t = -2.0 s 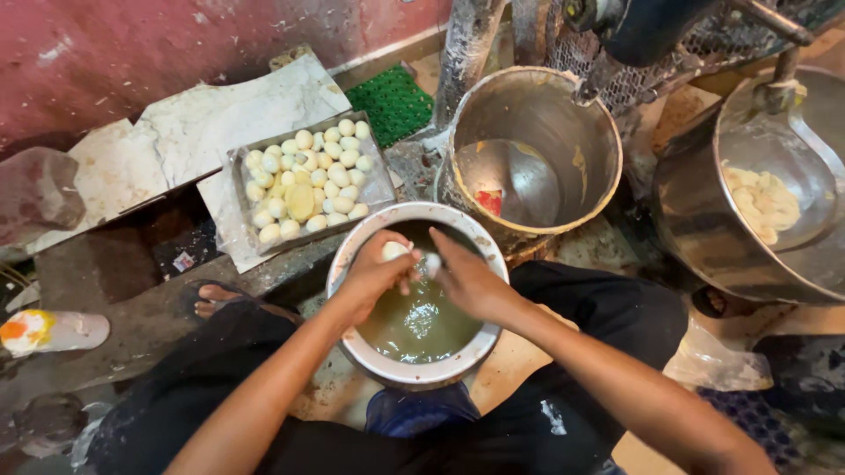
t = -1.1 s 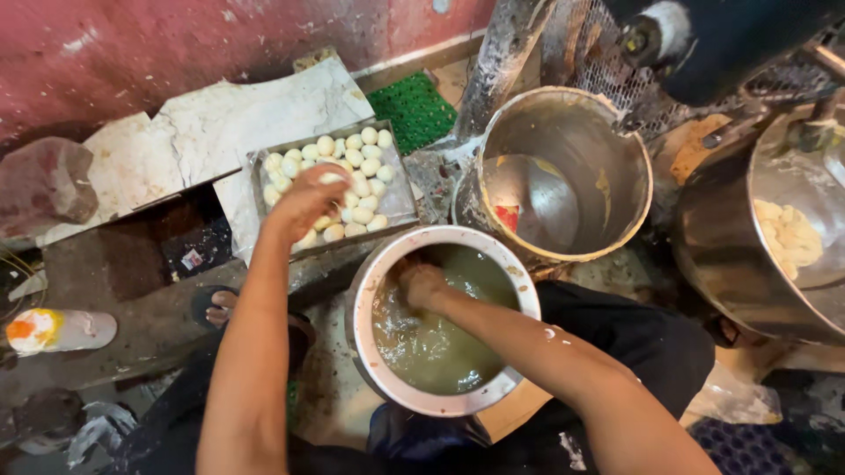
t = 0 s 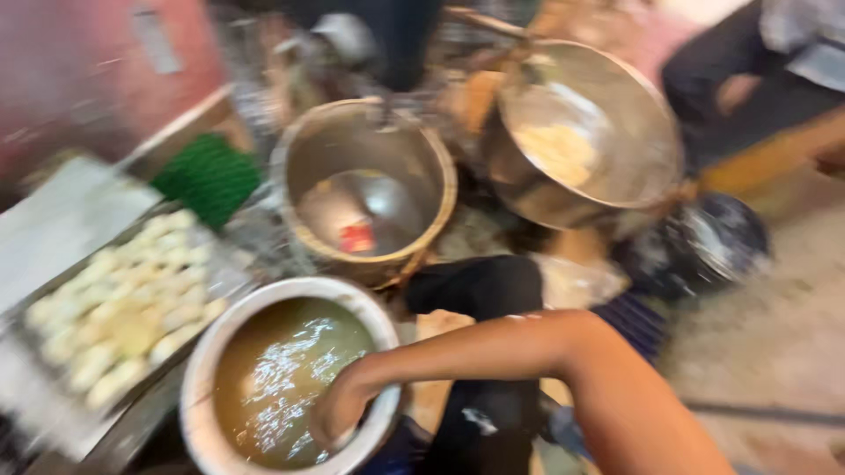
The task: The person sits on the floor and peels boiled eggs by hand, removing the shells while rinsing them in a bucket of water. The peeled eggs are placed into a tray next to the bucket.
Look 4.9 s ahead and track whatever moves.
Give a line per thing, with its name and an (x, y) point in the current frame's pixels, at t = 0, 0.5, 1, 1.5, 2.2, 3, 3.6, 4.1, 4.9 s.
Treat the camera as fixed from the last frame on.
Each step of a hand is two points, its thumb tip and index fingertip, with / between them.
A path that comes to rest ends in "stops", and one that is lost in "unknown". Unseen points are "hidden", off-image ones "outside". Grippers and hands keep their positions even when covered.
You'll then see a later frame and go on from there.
white boiled egg: hidden hidden (272, 386) (281, 364) (279, 375) (295, 369) (280, 363) (265, 356) (102, 312)
right hand: (330, 441)/(338, 442) (318, 449)/(303, 452) (288, 380)/(264, 366) (295, 361)/(285, 343) (286, 372)/(275, 353) (274, 355)/(271, 365) (299, 360)/(298, 342) (291, 314)/(272, 315) (335, 450)/(324, 431)

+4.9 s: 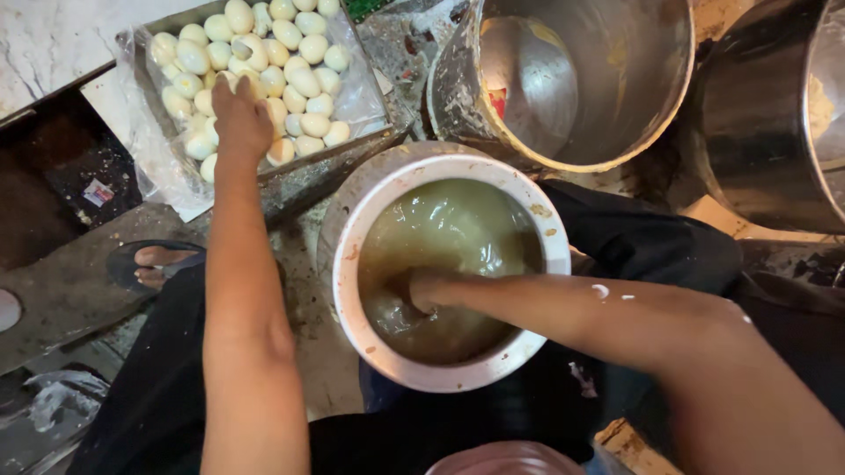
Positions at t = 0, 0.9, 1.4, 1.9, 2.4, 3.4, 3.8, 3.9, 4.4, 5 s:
white boiled egg: (228, 83) (241, 102) stops
handful of white eggshell pieces: hidden hidden (437, 274) hidden hidden hidden (402, 202) (401, 197) (425, 201) (435, 186)
left hand: (270, 85)/(246, 44) (433, 267)/(449, 230) (407, 269)/(412, 221) (399, 243)/(404, 192) (398, 234)/(403, 185) (392, 161)/(392, 163) (384, 147)/(406, 148) (394, 142)/(415, 144) (409, 164)/(415, 166) (456, 182)/(433, 162)
right hand: (397, 314)/(389, 290) (408, 319)/(412, 287) (408, 282)/(398, 250) (381, 244)/(381, 205) (379, 329)/(368, 310) (404, 176)/(397, 191) (392, 163)/(370, 177) (396, 159)/(380, 174) (398, 173)/(402, 180) (385, 187)/(392, 186)

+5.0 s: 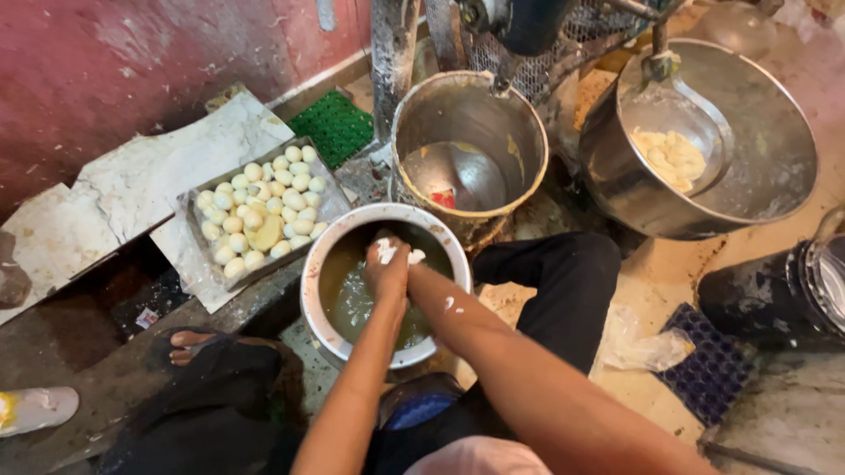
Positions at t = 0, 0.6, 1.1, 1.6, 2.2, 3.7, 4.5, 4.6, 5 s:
handful of white eggshell pieces: (393, 252) (423, 264) hidden hidden (360, 253) hidden hidden hidden hidden
left hand: (406, 244)/(391, 236) (451, 282)/(427, 260) (398, 246)/(385, 242) (358, 245)/(351, 252) (388, 241)/(356, 248) (368, 227)/(371, 238) (368, 228)/(366, 235) (365, 231)/(363, 237) (393, 229)/(381, 233)
right hand: (355, 257)/(364, 260) (392, 296)/(403, 294) (358, 264)/(369, 258) (358, 255)/(371, 247) (350, 255)/(363, 243) (353, 261)/(355, 252) (378, 249)/(389, 234) (375, 253)/(385, 238) (359, 259)/(369, 240)

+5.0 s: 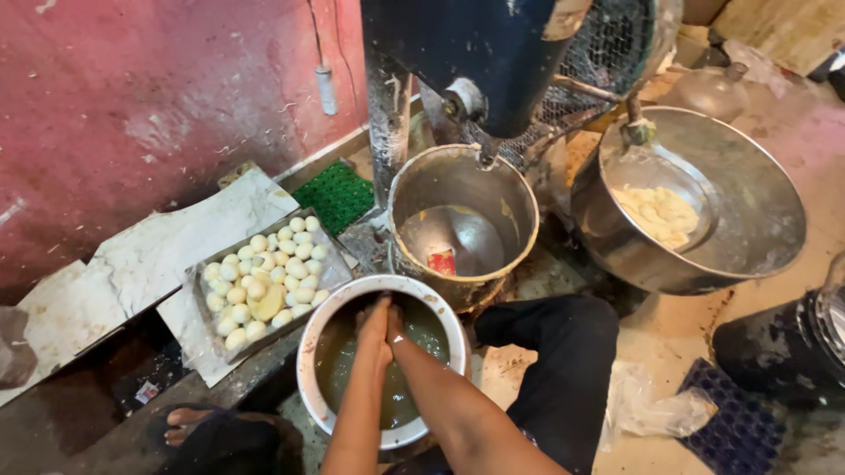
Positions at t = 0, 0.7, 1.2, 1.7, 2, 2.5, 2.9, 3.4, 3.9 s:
left hand: (391, 295)/(381, 298) (353, 292)/(370, 307) (402, 316)/(405, 322) (377, 296)/(374, 298) (369, 305)/(365, 306) (384, 311)/(381, 306) (383, 325)/(389, 304) (387, 311)/(371, 290) (367, 270)/(363, 244)
right hand: (359, 325)/(369, 305) (372, 322)/(386, 297) (359, 329)/(371, 300) (361, 316)/(380, 281) (360, 312)/(389, 286) (344, 332)/(377, 302) (368, 288)/(369, 293) (368, 317)/(349, 303) (380, 317)/(364, 296)

